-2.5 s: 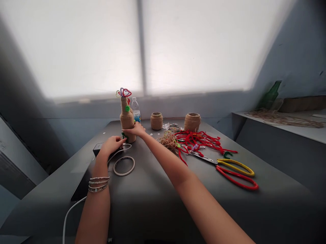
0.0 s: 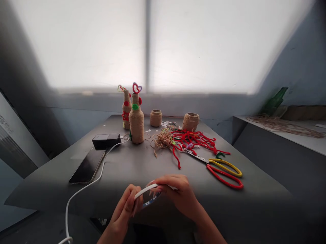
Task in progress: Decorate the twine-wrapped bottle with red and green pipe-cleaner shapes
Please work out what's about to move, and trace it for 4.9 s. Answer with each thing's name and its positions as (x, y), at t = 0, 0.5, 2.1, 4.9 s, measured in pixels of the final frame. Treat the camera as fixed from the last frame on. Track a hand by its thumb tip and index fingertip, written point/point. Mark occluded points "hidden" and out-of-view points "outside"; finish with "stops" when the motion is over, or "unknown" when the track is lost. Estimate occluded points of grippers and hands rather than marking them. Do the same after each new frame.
twine-wrapped bottle with pipe-cleaner decorations: (137, 123) (137, 123) (137, 123) (129, 117)
thin white tape roll: (147, 197) (142, 223) (106, 195) hidden
left hand: (131, 193)/(134, 210) (124, 201)/(126, 225) (87, 191)/(93, 205) unknown
right hand: (155, 186)/(148, 185) (161, 221)/(150, 216) (140, 147)/(140, 144) (127, 134)/(138, 126)

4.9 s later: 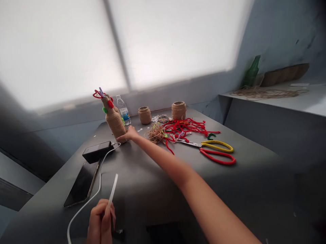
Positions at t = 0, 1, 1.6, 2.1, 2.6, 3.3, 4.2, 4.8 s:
tangle of twine and pipe-cleaner scraps: (156, 134) (156, 134) (157, 133) (154, 135) (154, 133) (151, 136) (151, 134) (148, 137)
bent red pipe cleaner: (169, 146) (169, 146) (169, 146) (169, 146) (165, 153) (161, 155) (155, 153) (157, 156)
bunch of red pipe cleaners: (186, 127) (186, 127) (186, 127) (188, 129) (190, 131) (180, 131) (179, 131) (186, 131)
right hand: (117, 139)/(128, 128) (190, 107)/(189, 109) (175, 138)/(174, 135) (170, 135)/(167, 129) (168, 130)/(169, 130) (178, 132)/(177, 128) (175, 125)/(175, 118) (166, 129)/(161, 118)

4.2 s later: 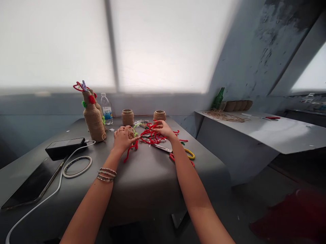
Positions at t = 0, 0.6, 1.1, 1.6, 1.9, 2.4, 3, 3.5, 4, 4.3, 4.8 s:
left hand: (137, 136)/(131, 128) (146, 139)/(144, 136) (145, 136)/(142, 139) (136, 126)/(133, 132) (136, 127)/(134, 134) (138, 126)/(137, 127) (144, 131)/(144, 130) (146, 141)/(147, 147) (139, 129)/(140, 133) (142, 134)/(141, 139) (145, 139)/(140, 147)
right hand: (153, 129)/(155, 123) (143, 131)/(141, 121) (143, 130)/(144, 127) (157, 129)/(160, 128) (160, 121)/(165, 118) (155, 128)/(151, 119) (149, 119)/(145, 124) (169, 114)/(165, 125) (152, 119)/(154, 130) (155, 116)/(155, 128) (168, 113)/(164, 123)

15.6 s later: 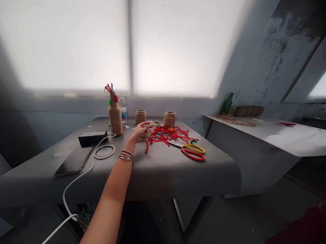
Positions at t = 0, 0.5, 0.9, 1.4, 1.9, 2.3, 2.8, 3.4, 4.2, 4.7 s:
left hand: (152, 126)/(152, 123) (151, 127)/(149, 126) (150, 126)/(151, 121) (149, 129)/(148, 126) (150, 128)/(149, 125) (150, 129)/(150, 129) (146, 129)/(147, 130) (147, 130)/(149, 132) (147, 129)/(149, 130) (148, 122)/(149, 124)

